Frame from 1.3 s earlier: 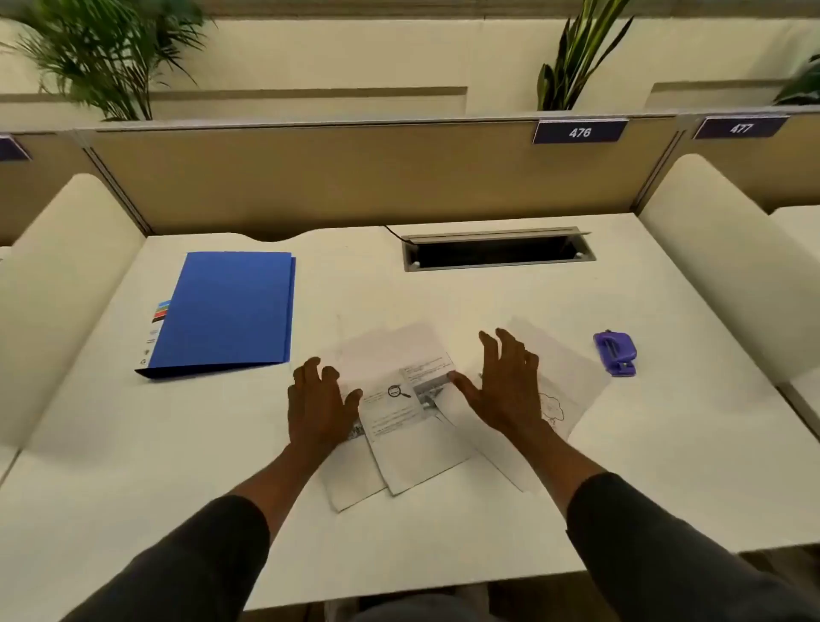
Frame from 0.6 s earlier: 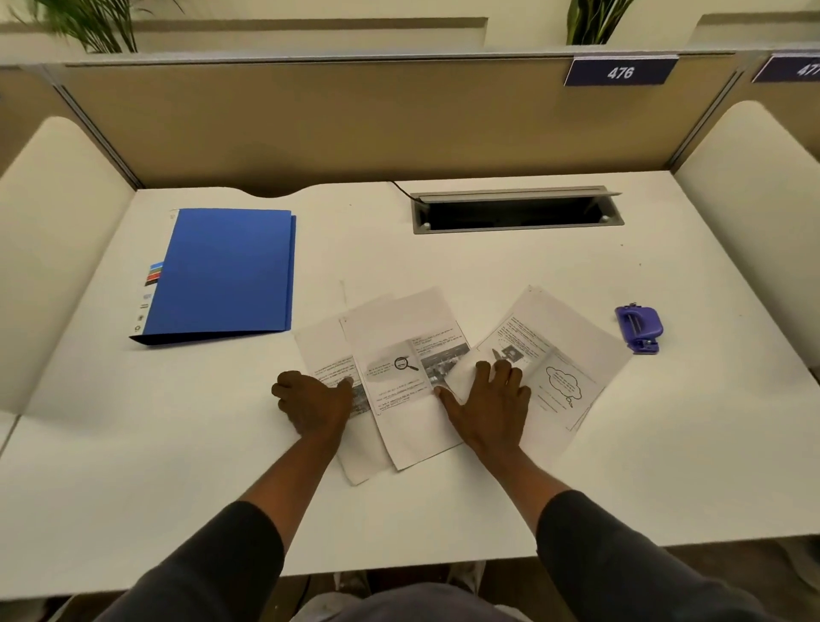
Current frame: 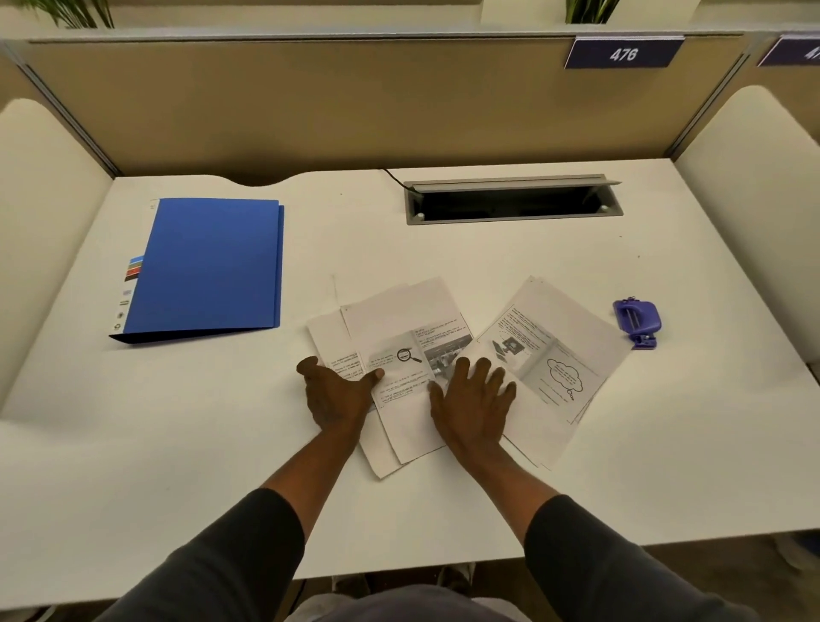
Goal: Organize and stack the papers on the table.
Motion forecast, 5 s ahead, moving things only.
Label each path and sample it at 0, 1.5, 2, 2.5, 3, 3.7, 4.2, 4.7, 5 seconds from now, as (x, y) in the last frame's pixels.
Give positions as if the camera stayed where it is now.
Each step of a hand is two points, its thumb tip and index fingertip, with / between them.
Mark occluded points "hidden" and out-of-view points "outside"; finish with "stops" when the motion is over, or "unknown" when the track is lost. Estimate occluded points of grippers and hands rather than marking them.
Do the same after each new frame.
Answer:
stack of printed papers: (391, 376) (354, 400) (348, 405) (366, 404) (370, 399) (361, 406) (383, 400) (406, 366) (393, 313)
sheet with thought cloud picture: (541, 365) (351, 387) (345, 395) (360, 400) (365, 396) (342, 387) hidden hidden hidden
sheet with postbox picture: hidden (478, 383) (509, 389) (503, 393) (508, 394) (425, 371) (381, 395) hidden hidden
left hand: (388, 372)/(326, 363) (321, 397)/(295, 357) (302, 403)/(282, 364) (316, 411)/(319, 365) (327, 407)/(326, 387) (341, 373)/(344, 380) (354, 404)/(343, 381) (369, 377)/(357, 347) (359, 340)/(350, 314)
right hand: (436, 392)/(464, 375) (407, 411)/(427, 392) (441, 435)/(486, 386) (477, 420)/(487, 400) (444, 459)/(456, 428) (409, 449)/(394, 440) (385, 441)/(393, 429) (441, 360)/(453, 345) (435, 325)/(443, 313)

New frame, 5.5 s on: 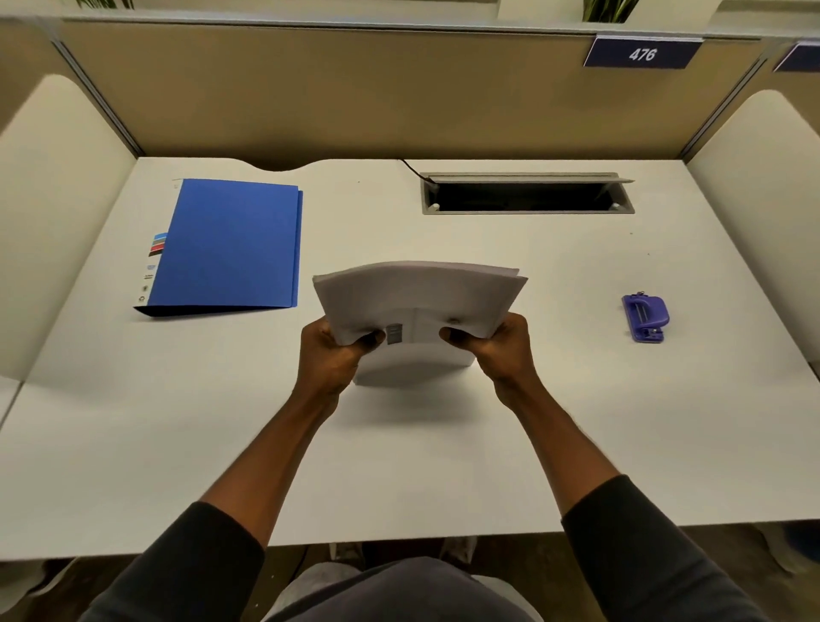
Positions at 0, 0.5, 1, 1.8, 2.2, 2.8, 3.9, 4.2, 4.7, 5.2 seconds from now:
stack of printed papers: (416, 318) (417, 325) (421, 325) (381, 386) (431, 404) (541, 357) (566, 331) (572, 329) (582, 322) (586, 320)
left hand: (381, 335)/(370, 318) (380, 339)/(368, 326) (382, 342)/(370, 327) (362, 337)/(379, 334) (430, 314)/(421, 308) (496, 332)/(490, 341) (542, 310)/(538, 302) (550, 312)/(542, 305) (561, 309)/(550, 302) (568, 305)/(558, 298)
right hand: (445, 334)/(454, 318) (436, 347)/(448, 330) (437, 358)/(446, 340) (432, 374)/(444, 370) (490, 412)/(508, 404) (576, 395)/(590, 395) (610, 331)/(617, 344) (626, 329)/(633, 348) (645, 339)/(646, 349) (654, 345)/(653, 354)

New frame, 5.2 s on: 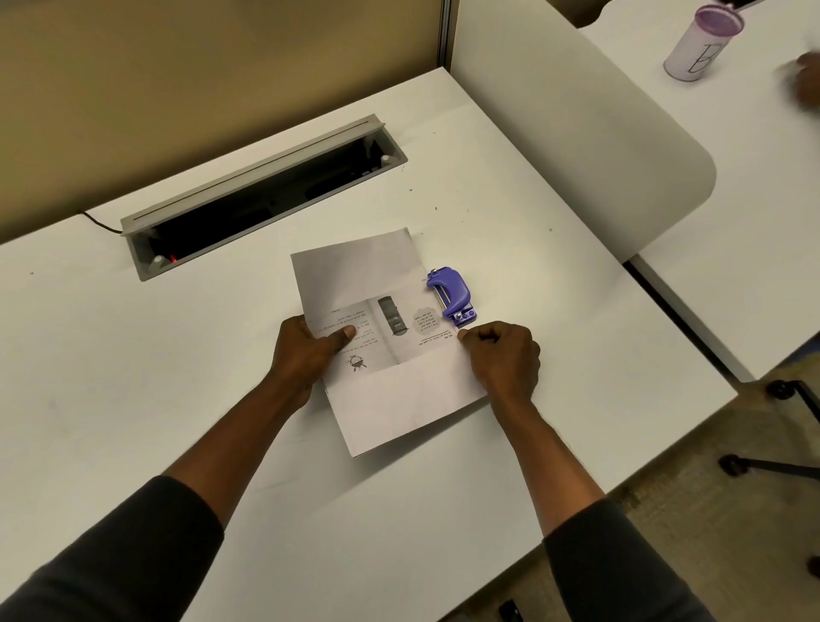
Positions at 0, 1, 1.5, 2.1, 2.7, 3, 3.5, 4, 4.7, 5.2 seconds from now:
stack of printed papers: (384, 336) (401, 337) (406, 337) (401, 337) (402, 335) (402, 334) (389, 342) (297, 406) (237, 416) (292, 445)
left hand: (355, 330)/(345, 323) (365, 322)/(356, 314) (365, 321)/(357, 316) (365, 321)/(357, 315) (366, 323)/(356, 315) (367, 323)/(355, 315) (348, 332)/(336, 322) (251, 381)/(249, 369) (185, 384)/(191, 339) (243, 494)/(209, 463)
right hand: (467, 331)/(471, 339) (468, 249)/(480, 269) (436, 237)/(461, 236) (447, 241)/(462, 231) (431, 247)/(446, 238) (433, 278)/(454, 254) (437, 294)/(450, 267) (368, 307)/(376, 242) (294, 418)/(304, 419) (321, 519)/(331, 520)

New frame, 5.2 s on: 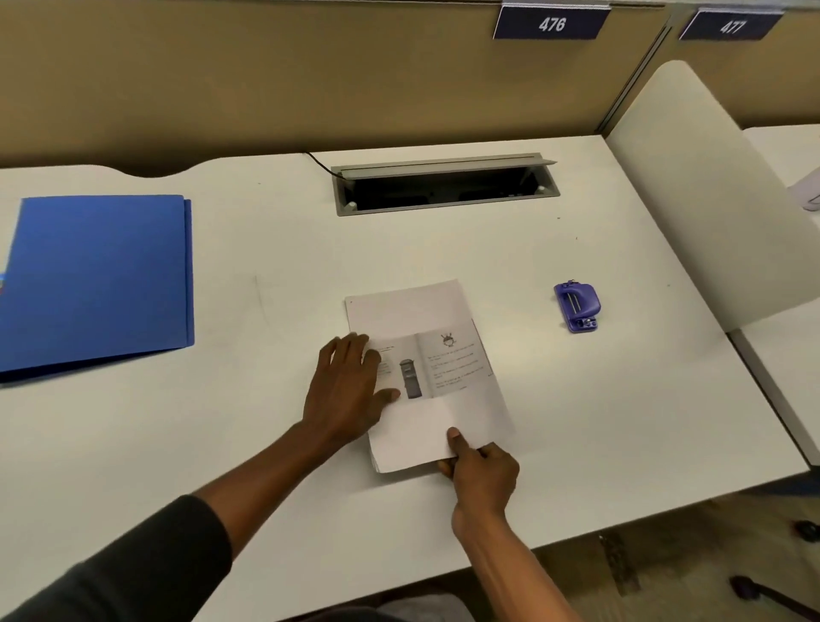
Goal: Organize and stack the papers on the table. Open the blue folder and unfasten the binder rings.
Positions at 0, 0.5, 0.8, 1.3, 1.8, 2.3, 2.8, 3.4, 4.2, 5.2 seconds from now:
blue ring binder: (96, 280) (96, 280) (96, 280) (96, 280) (118, 281) (116, 291) (89, 384) (119, 450) (115, 453) (110, 450)
left hand: (393, 392)/(370, 361) (384, 404)/(367, 362) (345, 380)/(317, 337) (137, 386)/(67, 342) (92, 364)/(38, 324) outside outside outside (110, 467)/(124, 462) (114, 476)/(105, 456)
right hand: (450, 433)/(454, 439) (448, 454)/(462, 455) (441, 492)/(451, 495) (258, 438)/(265, 438) (203, 377)/(203, 357) (153, 393)/(173, 345) (154, 422)/(183, 387) (145, 464)/(155, 427) (157, 454)/(160, 446) (194, 450)/(187, 433)

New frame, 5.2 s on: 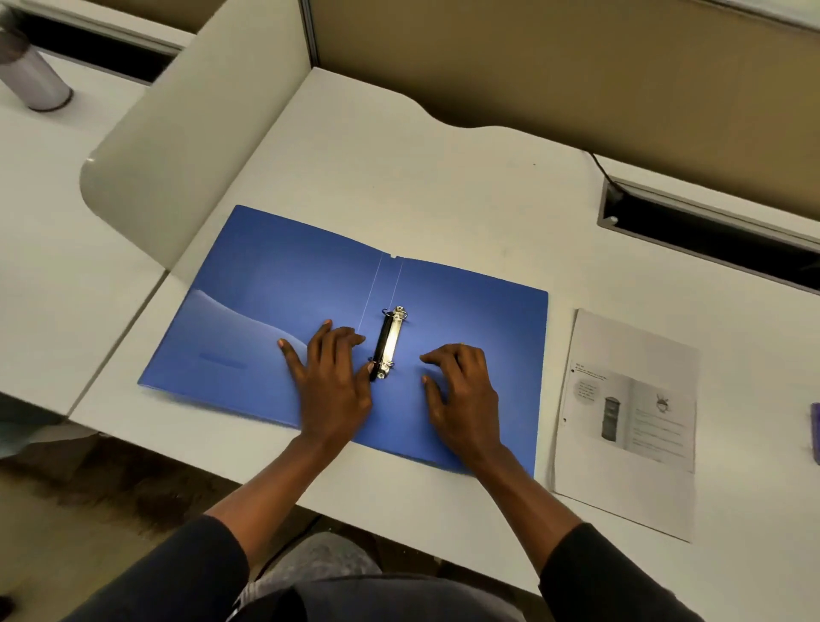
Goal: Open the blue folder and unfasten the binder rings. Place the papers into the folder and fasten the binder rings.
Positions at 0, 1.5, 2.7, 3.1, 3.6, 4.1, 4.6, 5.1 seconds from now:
stack of printed papers: (628, 415) (620, 417) (638, 350) (481, 320) (460, 339) (457, 337) (460, 345) (463, 346)
left hand: (363, 364)/(359, 344) (631, 338)/(577, 329) (611, 292)/(621, 270) (408, 291)/(404, 296) (386, 355)/(376, 375) (385, 357)/(380, 370) (387, 360)/(382, 372) (380, 351)/(368, 374)
right hand: (429, 378)/(429, 360) (654, 452)/(657, 439) (688, 377)/(676, 350) (511, 332)/(519, 311) (485, 344)/(500, 325) (484, 337)/(499, 317) (486, 339)/(502, 320) (489, 343)/(503, 323)

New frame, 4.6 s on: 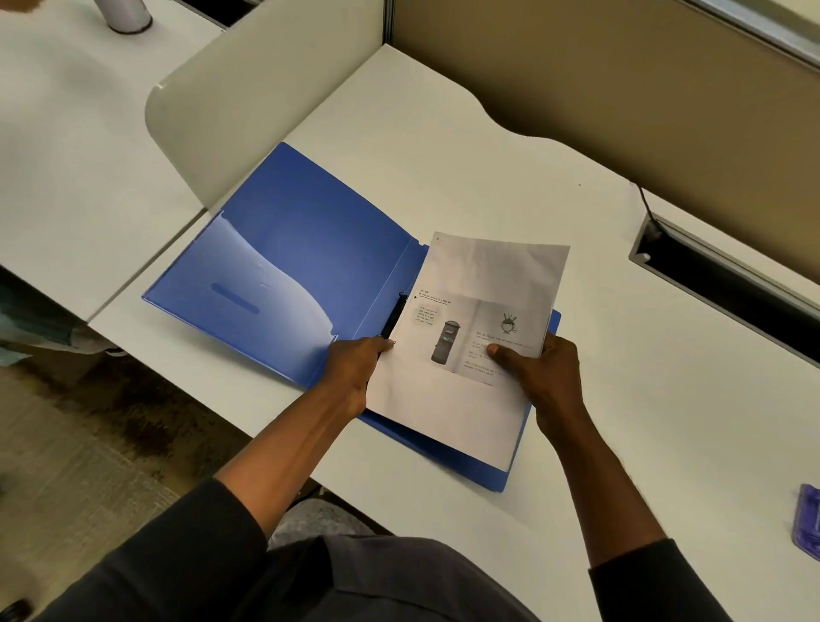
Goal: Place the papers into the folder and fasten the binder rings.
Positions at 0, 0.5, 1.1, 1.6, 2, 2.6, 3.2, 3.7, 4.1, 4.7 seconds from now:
stack of printed papers: (465, 342) (469, 344) (469, 344) (469, 348) (464, 357) (460, 360) (463, 367) stops
left hand: (392, 340)/(385, 351) (388, 329)/(372, 348) (411, 303)/(407, 297) (420, 302)/(416, 301) (418, 293)/(405, 304) (418, 328)/(403, 323) (407, 349)/(373, 347) (399, 347)/(381, 351) (384, 345)/(361, 352) (378, 344)/(377, 353)
right hand: (492, 342)/(512, 327) (495, 346)/(513, 331) (494, 342)/(513, 328) (494, 348)/(513, 335) (490, 362)/(510, 348) (454, 343)/(463, 314) (431, 311)/(398, 278) (422, 306)/(405, 296) (418, 305)/(401, 287) (396, 274)/(407, 282)

